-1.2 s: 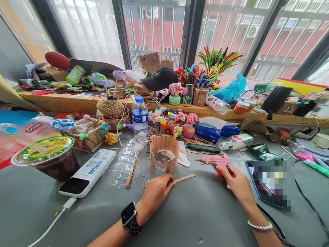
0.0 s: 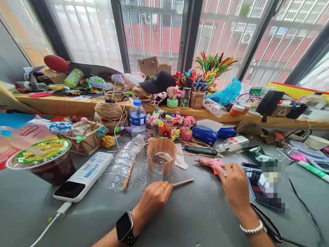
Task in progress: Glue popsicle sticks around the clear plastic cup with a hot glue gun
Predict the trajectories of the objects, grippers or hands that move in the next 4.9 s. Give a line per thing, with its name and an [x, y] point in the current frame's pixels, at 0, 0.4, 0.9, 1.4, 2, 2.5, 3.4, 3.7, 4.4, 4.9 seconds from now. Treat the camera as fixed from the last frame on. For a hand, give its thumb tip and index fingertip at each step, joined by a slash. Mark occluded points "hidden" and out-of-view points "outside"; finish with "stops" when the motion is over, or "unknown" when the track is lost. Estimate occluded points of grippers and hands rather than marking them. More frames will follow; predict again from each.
clear plastic cup covered with popsicle sticks: [162, 157] [162, 157] [162, 157] [162, 157] [163, 157] [172, 180] [176, 183] stops
wooden popsicle stick: [182, 183] [174, 186] [183, 183] [185, 182] [206, 162] [208, 158] [196, 170] [194, 173] [188, 178] [188, 178]
left hand: [170, 187]/[169, 192] [172, 190]/[173, 193] [172, 191]/[174, 196] [172, 190]/[175, 188] [152, 163]/[153, 163] [175, 168]/[174, 169] [184, 158]/[186, 158] [186, 159]/[180, 165] [186, 156]/[187, 165] [186, 153]/[188, 165]
right hand: [214, 168]/[218, 167] [179, 189]/[175, 189] [179, 188]/[176, 189] [183, 189]/[177, 191] [203, 164]/[204, 164] [219, 150]/[224, 152] [197, 150]/[194, 150] [193, 154]/[190, 154] [187, 158]/[190, 161] [187, 159]/[191, 163]

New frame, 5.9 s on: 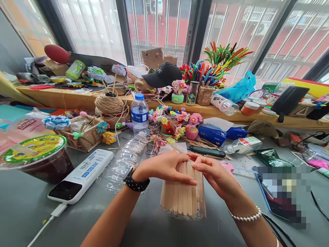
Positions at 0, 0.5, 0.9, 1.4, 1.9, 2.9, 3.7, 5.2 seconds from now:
clear plastic cup covered with popsicle sticks: [182, 192] [183, 193] [183, 193] [182, 193] [181, 192] [178, 192] [178, 188] [179, 176]
wooden popsicle stick: [194, 191] [194, 193] [194, 193] [192, 193] [191, 191] [188, 192] [187, 188] hidden
left hand: [198, 185]/[191, 172] [200, 184]/[192, 171] [199, 185]/[193, 173] [198, 185]/[187, 174] [196, 184]/[192, 172] [191, 193]/[192, 174] [192, 189]/[188, 174] [189, 212]/[188, 210]
right hand: [194, 166]/[198, 171] [193, 165]/[196, 170] [193, 166]/[196, 171] [194, 168]/[194, 164] [196, 224]/[190, 162] [188, 221]/[186, 161] [188, 216]/[188, 160] [199, 207]/[195, 196]

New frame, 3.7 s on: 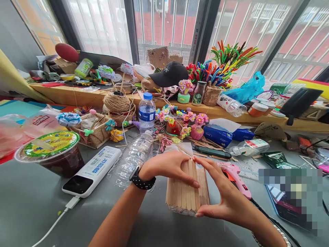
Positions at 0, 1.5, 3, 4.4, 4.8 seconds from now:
clear plastic cup covered with popsicle sticks: [187, 188] [187, 176] [186, 180] [196, 200] [191, 188]
wooden popsicle stick: hidden hidden hidden [214, 166] [210, 182]
left hand: [201, 190]/[196, 174] [197, 211]/[196, 209] [207, 223]/[197, 213] [207, 171]/[195, 178] [203, 152]/[187, 160]
right hand: [198, 216]/[197, 161] [208, 207]/[204, 196] [193, 150]/[194, 151] [219, 149]/[220, 151] [211, 163]/[212, 162]

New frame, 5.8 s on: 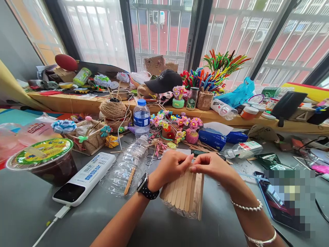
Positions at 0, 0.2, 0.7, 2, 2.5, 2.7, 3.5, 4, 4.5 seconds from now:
clear plastic cup covered with popsicle sticks: [182, 191] [183, 192] [183, 191] [181, 188] [182, 187] [181, 187] [181, 188] [181, 192] [179, 185]
wooden popsicle stick: [192, 190] [192, 190] [192, 189] [198, 192] [199, 191] [199, 192] [198, 192] [200, 195] [211, 170]
left hand: [192, 156]/[180, 168] [192, 157]/[182, 170] [192, 155]/[183, 170] [190, 153]/[176, 164] [189, 153]/[176, 163] [190, 153]/[176, 163] [190, 153]/[176, 163] [198, 179]/[187, 170] [190, 167]/[182, 167]
right hand: [188, 169]/[195, 172] [188, 168]/[194, 173] [189, 167]/[193, 172] [193, 170]/[198, 171] [193, 170]/[197, 171] [193, 171]/[197, 172] [193, 173]/[197, 172] [193, 173]/[197, 173] [207, 147]/[203, 146]

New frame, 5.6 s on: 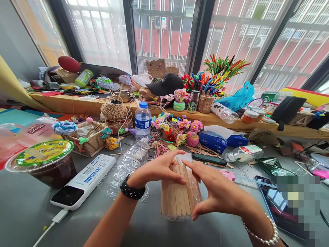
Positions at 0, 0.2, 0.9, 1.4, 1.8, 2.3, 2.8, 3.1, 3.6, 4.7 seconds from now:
pink hot glue gun: [227, 176] [227, 176] [227, 176] [227, 176] [227, 176] [227, 176] [227, 176] [227, 176] [227, 176] [232, 185]
clear plastic cup covered with popsicle sticks: [179, 194] [180, 193] [180, 194] [175, 185] [171, 191] [161, 177] [161, 174] stops
wooden popsicle stick: hidden hidden hidden [220, 159] [208, 159] [206, 157] [207, 173] [206, 188] [201, 196] [196, 195]
left hand: [187, 185]/[187, 154] [188, 184]/[187, 154] [186, 185]/[188, 152] [177, 213]/[194, 179] [163, 169]/[161, 165] [152, 155]/[151, 159] [191, 183]/[190, 179] [197, 202]/[196, 194] [188, 202]/[192, 202] [187, 201]/[185, 205]
right hand: [193, 218]/[183, 163] [192, 216]/[183, 163] [193, 221]/[180, 164] [221, 149]/[213, 140] [216, 151]/[208, 147] [214, 152]/[207, 156] [209, 160]/[207, 167] [216, 179]/[209, 179] [223, 183]/[225, 188] [226, 191]/[234, 187]

